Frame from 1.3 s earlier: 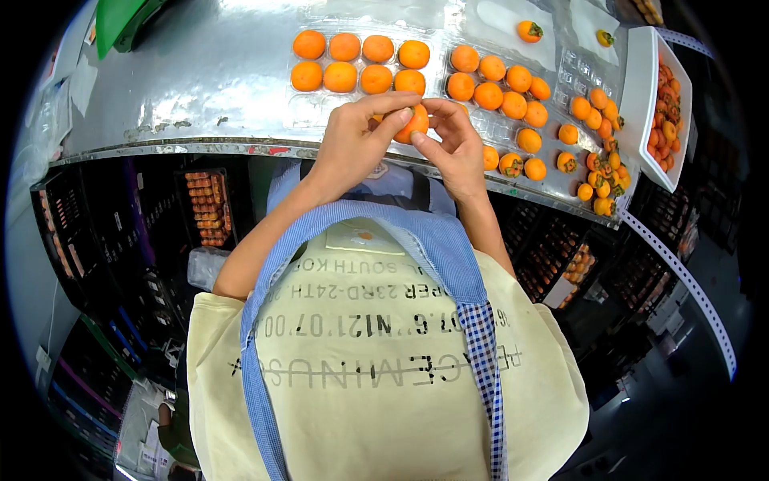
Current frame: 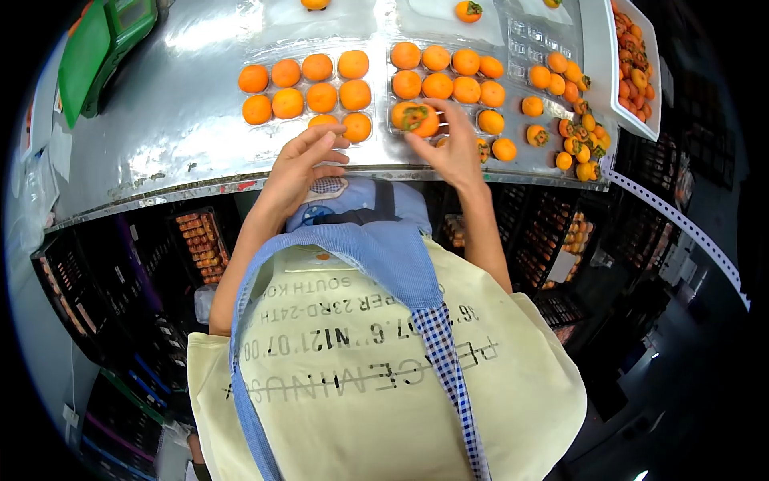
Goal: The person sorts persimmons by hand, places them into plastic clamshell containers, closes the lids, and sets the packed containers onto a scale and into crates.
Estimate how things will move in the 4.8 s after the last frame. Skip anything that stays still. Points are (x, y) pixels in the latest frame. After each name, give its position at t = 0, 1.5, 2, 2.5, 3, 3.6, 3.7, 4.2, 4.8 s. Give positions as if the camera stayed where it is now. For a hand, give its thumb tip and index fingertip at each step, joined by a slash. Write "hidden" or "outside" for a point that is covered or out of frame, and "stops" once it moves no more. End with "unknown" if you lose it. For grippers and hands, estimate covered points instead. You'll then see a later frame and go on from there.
orange persimmon: (421, 119) (437, 116) stops
orange persimmon with green calyx: (466, 89) (465, 91) (472, 90) (368, 130) (352, 134) (347, 134) (346, 133) (335, 121) (322, 123)
left hand: (331, 135)/(344, 129) (329, 136)/(336, 128) (326, 134)/(333, 127) (354, 132)/(369, 106) (329, 122)/(360, 119) (325, 118)/(360, 122) (322, 118)/(359, 118) (339, 141)/(326, 101) (327, 142)/(318, 103)
right hand: (411, 137)/(428, 103) (466, 112)/(469, 78) (468, 108)/(480, 80) (376, 156)/(378, 109) (367, 121)/(359, 108) (365, 110)/(349, 111) (363, 110)/(346, 111) (355, 116)/(345, 102) (342, 121)/(335, 108)

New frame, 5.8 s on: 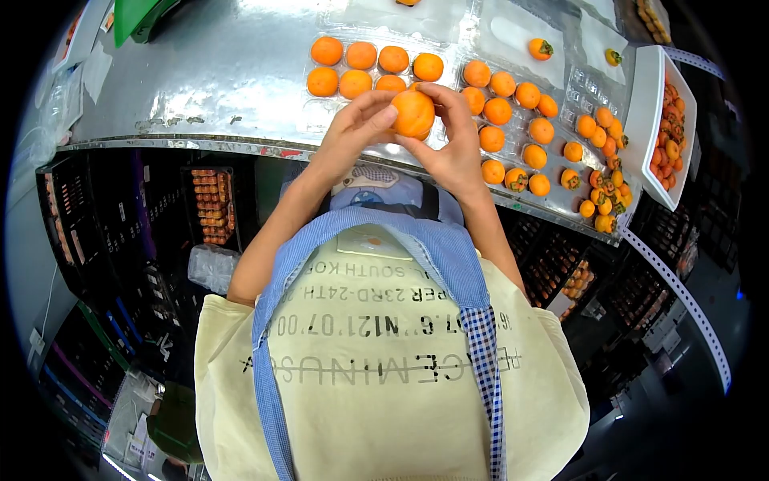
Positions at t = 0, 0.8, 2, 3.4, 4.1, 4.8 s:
orange persimmon with green calyx: (411, 114) (400, 125) (348, 117) stops
yellow-orange persimmon: (535, 156) (535, 156) (535, 156) (462, 112) (302, 109) (310, 101)
left hand: (394, 114)/(399, 95) (389, 109)/(395, 102) (297, 112)/(296, 102) (292, 114)/(291, 104) (293, 104)/(303, 100) (301, 99)/(302, 88)
right hand: (401, 135)/(423, 89) (394, 142)/(406, 104) (353, 131)/(355, 103) (461, 123)/(471, 99) (308, 111)/(311, 103) (405, 3)/outside

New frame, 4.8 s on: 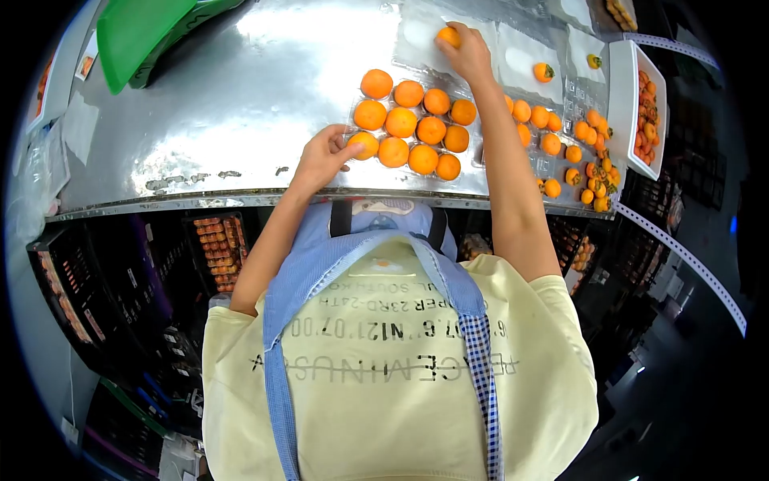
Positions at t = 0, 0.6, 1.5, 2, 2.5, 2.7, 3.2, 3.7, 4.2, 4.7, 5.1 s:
orange persimmon with green calyx: (393, 152) (393, 152) (393, 152) (393, 152) (393, 152) (393, 152) (393, 152) (393, 152) (362, 150) (324, 150) (165, 93)
yellow-orange persimmon: (363, 146) (360, 149) (360, 149) (341, 157) (321, 167) (320, 169) (324, 167) (324, 167) (255, 145) (173, 122) (112, 110)
yellow-orange persimmon: (449, 37) (491, 65) (457, 75) stops
small orange persimmon: (447, 167) (447, 167) (447, 167) (447, 167) (447, 167) (447, 167) (447, 167) (447, 167) (424, 158) (393, 147) (237, 105)
clear plastic clamshell of persimmons: (416, 126) (416, 126) (366, 120) (356, 123) (356, 123) (356, 123) (356, 123) (360, 124) (362, 124) (306, 112) (109, 89)
left hand: (360, 146)/(352, 133) (355, 64)/(346, 56) (294, 69)/(288, 76) (294, 64)/(289, 62) (291, 62)/(291, 65) (291, 60)/(290, 63) (295, 60)/(287, 60) (290, 105)/(301, 81) (322, 151)/(307, 139) (258, 135)/(244, 108) (69, 116)/(87, 77)
right hand: (437, 42)/(450, 25) (491, 62)/(496, 54) (445, 77)/(460, 62) (325, 183)/(313, 170) (322, 183)/(309, 159) (325, 184)/(314, 159) (342, 138)/(344, 115) (458, 61)/(443, 58) (419, 121)/(417, 119) (391, 116)/(385, 111) (207, 68)/(231, 50)

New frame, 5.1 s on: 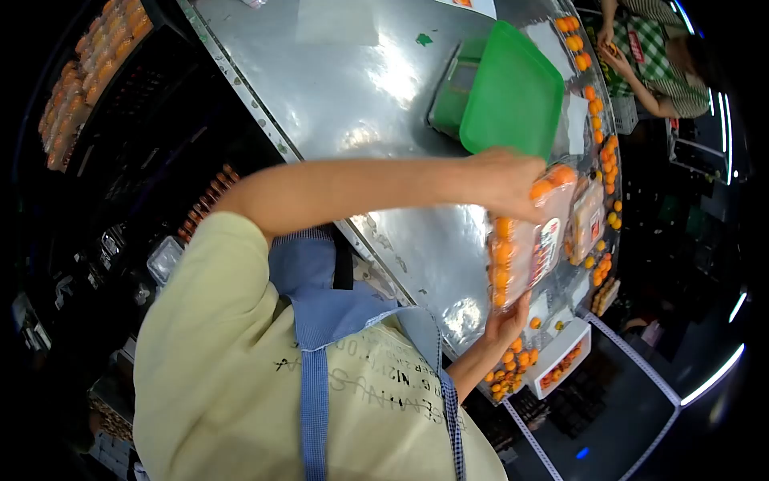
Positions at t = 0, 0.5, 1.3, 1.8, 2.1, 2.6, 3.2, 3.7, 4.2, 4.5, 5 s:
orange persimmon with green calyx: (502, 253) (547, 99) (510, 83) stops
yellow-orange persimmon: (503, 227) (548, 60) (519, 54) (506, 52) stops
small orange persimmon: (500, 297) (540, 178) (516, 153) (507, 137) stops
clear plastic clamshell of persimmons: (529, 236) (545, 99) (518, 95) (507, 74) (507, 74) (507, 74) (507, 74) (507, 74) (518, 76) (531, 100) (537, 111)
left hand: (537, 225)/(532, 175) (572, 63)/(556, 49) (530, 57)/(531, 57) outside (451, 8)/(457, 7) (454, 18)/(457, 19) (457, 25)/(459, 26) (456, 33)/(458, 34) (495, 48)/(508, 34) (498, 93)/(544, 88) (587, 105)/(593, 104)
right hand: (529, 294)/(524, 274) (564, 173)/(561, 163) (537, 152)/(531, 151) (538, 193)/(538, 190) (531, 187)/(534, 182) (529, 188)/(530, 184) (523, 188)/(523, 182) (520, 188)/(521, 183) (538, 171)/(531, 169) (532, 161)/(526, 160) (571, 179)/(567, 171)

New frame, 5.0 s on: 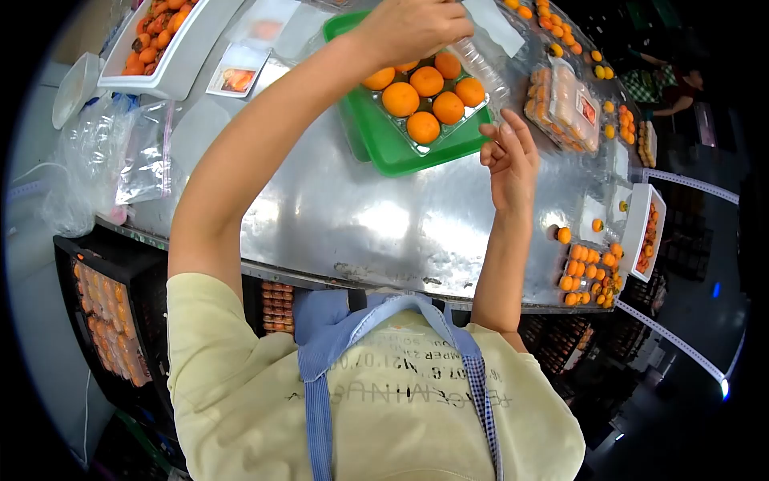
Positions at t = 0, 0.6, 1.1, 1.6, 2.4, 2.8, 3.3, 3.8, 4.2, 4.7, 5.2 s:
small orange persimmon: (423, 127) (422, 127) (423, 127) (422, 130) (546, 243) (555, 263) stops
orange persimmon with green calyx: (566, 283) (566, 283) (566, 283) (566, 283) (566, 283) (566, 283) (568, 283) (581, 286) (577, 257) (549, 196) (526, 179)
clear plastic clamshell of persimmons: (421, 87) (418, 68) (420, 68) (422, 71) (444, 78) (438, 79) (436, 77) (435, 77) (441, 79) (434, 77) (431, 77)
left hand: (455, 38)/(460, 31) (508, 12)/(501, 8) (511, 12)/(505, 7) (505, 14)/(503, 8) (472, 1)/(488, 4) outside/(485, 3) (465, 1)/(482, 5) (464, 3)/(483, 7) (478, 13)/(490, 15) (485, 16)/(494, 16) (495, 28)/(494, 24)
right hand: (506, 127)/(500, 114) (436, 138)/(446, 116) (424, 135)/(440, 107) (419, 142)/(438, 115) (549, 244)/(556, 247) (564, 265)/(569, 270) (566, 281)/(574, 286) (588, 296)/(587, 284) (592, 266)/(587, 245) (575, 207)/(567, 177) (556, 181)/(527, 159)

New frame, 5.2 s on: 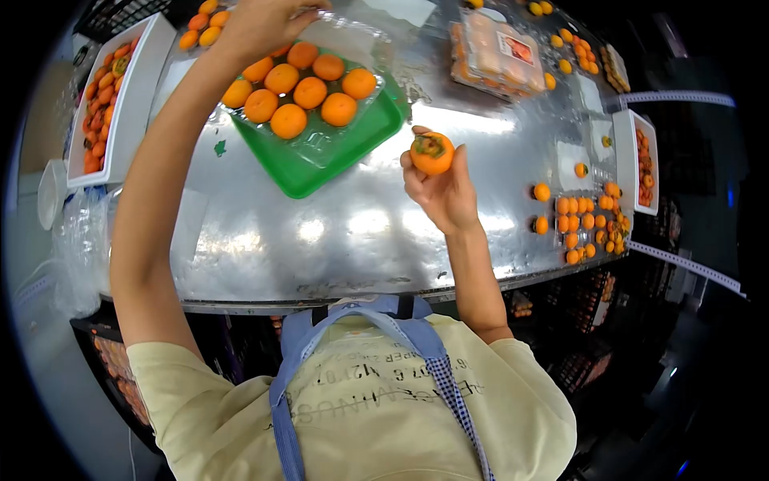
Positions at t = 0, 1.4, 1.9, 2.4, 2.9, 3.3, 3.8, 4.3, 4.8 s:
orange persimmon with green calyx: (431, 153) (315, 140) (315, 140) (315, 140) (315, 140) (331, 137) hidden hidden hidden
clear plastic clamshell of persimmons: (300, 90) (301, 93) (285, 94) (285, 94) (285, 94) (293, 94) (368, 132) (453, 219) (462, 218)
left hand: (319, 16)/(318, 12) (250, 112)/(272, 89) (192, 206)/(192, 199) (212, 218)/(214, 211) (186, 148)/(184, 139) (251, 67)/(237, 79) (315, 140)/(303, 114) (446, 254)/(417, 238) (446, 248)/(423, 241)
right hand: (462, 144)/(417, 132) (352, 193)/(348, 187) (358, 233)/(353, 228) (347, 235)/(342, 230) (386, 151)/(391, 138) (346, 106)/(352, 113) (456, 156)/(451, 136) (502, 206)/(494, 189) (500, 210)/(495, 192)

